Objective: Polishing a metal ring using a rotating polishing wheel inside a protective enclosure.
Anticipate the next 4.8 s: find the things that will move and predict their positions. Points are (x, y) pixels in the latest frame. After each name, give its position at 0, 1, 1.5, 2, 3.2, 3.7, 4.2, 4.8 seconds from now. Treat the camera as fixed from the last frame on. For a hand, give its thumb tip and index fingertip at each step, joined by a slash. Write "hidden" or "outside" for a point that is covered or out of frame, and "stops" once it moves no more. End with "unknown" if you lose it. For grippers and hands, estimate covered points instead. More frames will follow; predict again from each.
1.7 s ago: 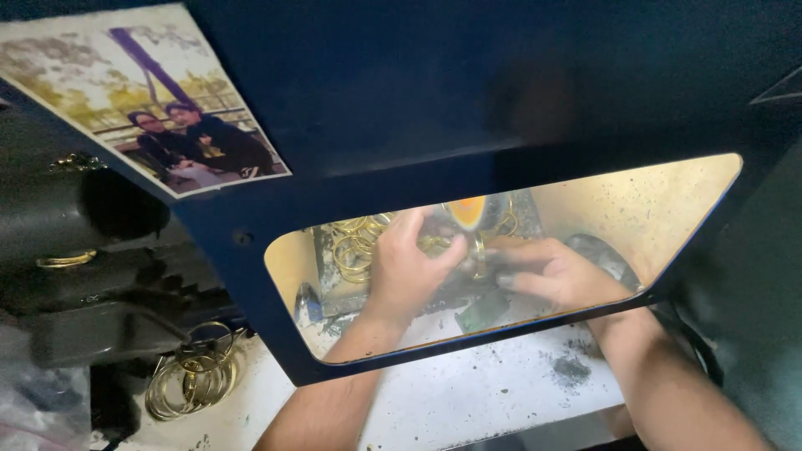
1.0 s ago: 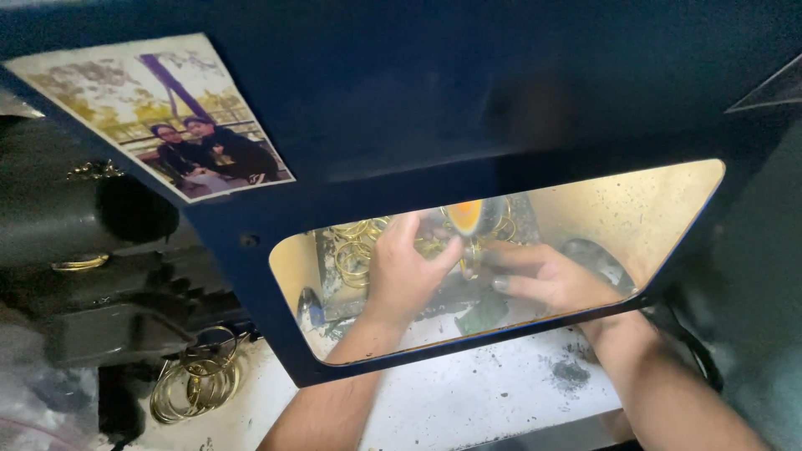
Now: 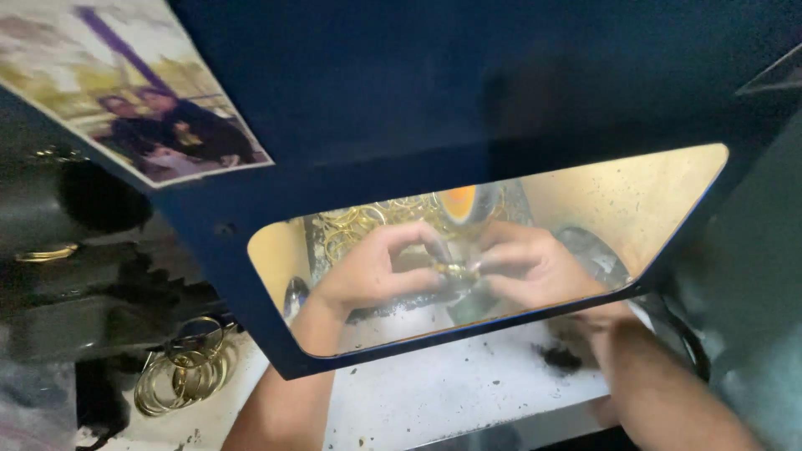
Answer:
gold metal ring: (459, 272) (471, 312) (465, 329) (466, 322) (466, 309) (463, 256) (477, 253) (470, 253)
left hand: (448, 275)/(453, 256) (467, 316)/(483, 246) (469, 318)/(477, 247) (464, 329)/(495, 267) (472, 318)/(484, 268) (454, 262)/(461, 253) (460, 269)/(463, 255) (455, 255)/(459, 246)
right hand: (473, 279)/(461, 276) (502, 335)/(471, 341) (506, 351)/(508, 359) (495, 328)/(483, 336) (501, 335)/(503, 339) (481, 275)/(463, 259) (483, 258)/(482, 248) (481, 260)/(480, 249)

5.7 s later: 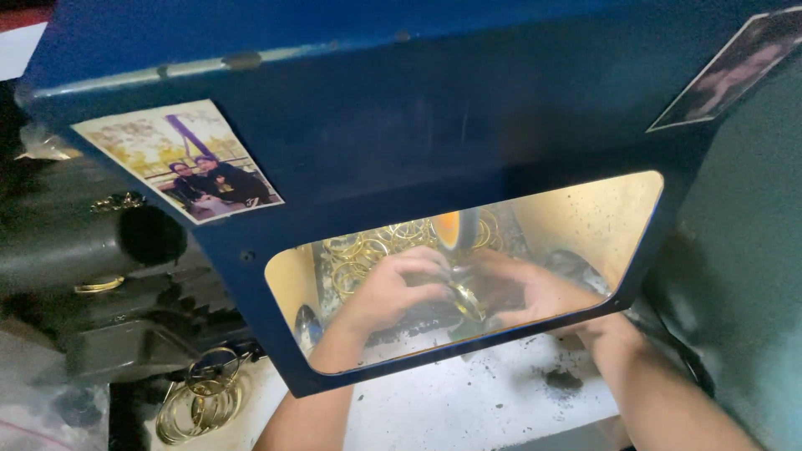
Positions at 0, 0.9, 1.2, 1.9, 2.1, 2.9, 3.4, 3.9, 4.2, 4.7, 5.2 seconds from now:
gold metal ring: (466, 298) (457, 270) (459, 272) (459, 274) (459, 273) (458, 263) stops
left hand: (454, 294)/(453, 283) (445, 268)/(449, 261) (449, 273)/(451, 265) (450, 272)/(450, 270) (449, 275)/(450, 271) (450, 272)/(445, 240) (452, 270)/(450, 259) (451, 280)/(452, 275) (449, 288)/(459, 292) (453, 277)/(454, 271) (459, 280)/(462, 272)
right hand: (486, 326)/(463, 263) (477, 295)/(453, 277) (474, 296)/(458, 273) (471, 294)/(452, 276) (473, 298)/(455, 278) (461, 292)/(468, 254) (459, 286)/(470, 260) (467, 280)/(470, 272) (468, 274)/(471, 277) (469, 270)/(474, 266) (469, 271)/(466, 266)

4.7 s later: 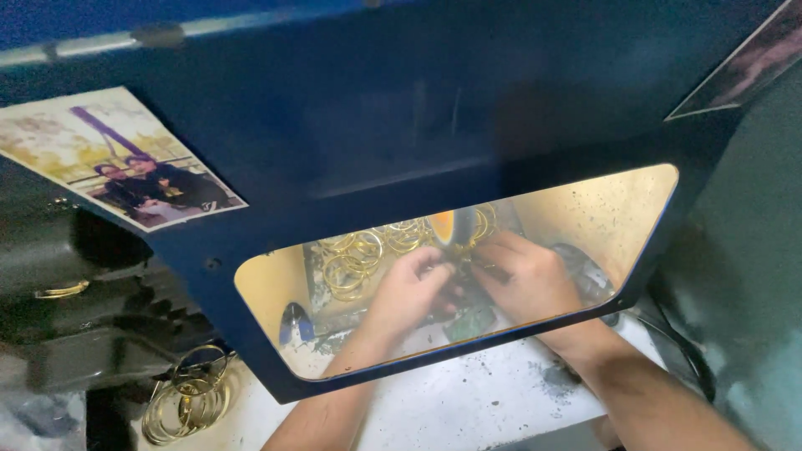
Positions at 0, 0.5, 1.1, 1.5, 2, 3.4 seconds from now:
gold metal ring: (459, 256) (456, 257) (455, 260) (456, 258) (450, 261) (438, 255)
left hand: (450, 271)/(451, 264) (456, 275)/(459, 266) (449, 272)/(456, 278) (450, 270)/(451, 260) (434, 261)/(441, 249) (428, 250)/(437, 246)
right hand: (467, 263)/(472, 259) (467, 265)/(464, 260) (470, 267)/(467, 268) (470, 266)/(468, 264) (452, 272)/(454, 261) (438, 254)/(433, 246)

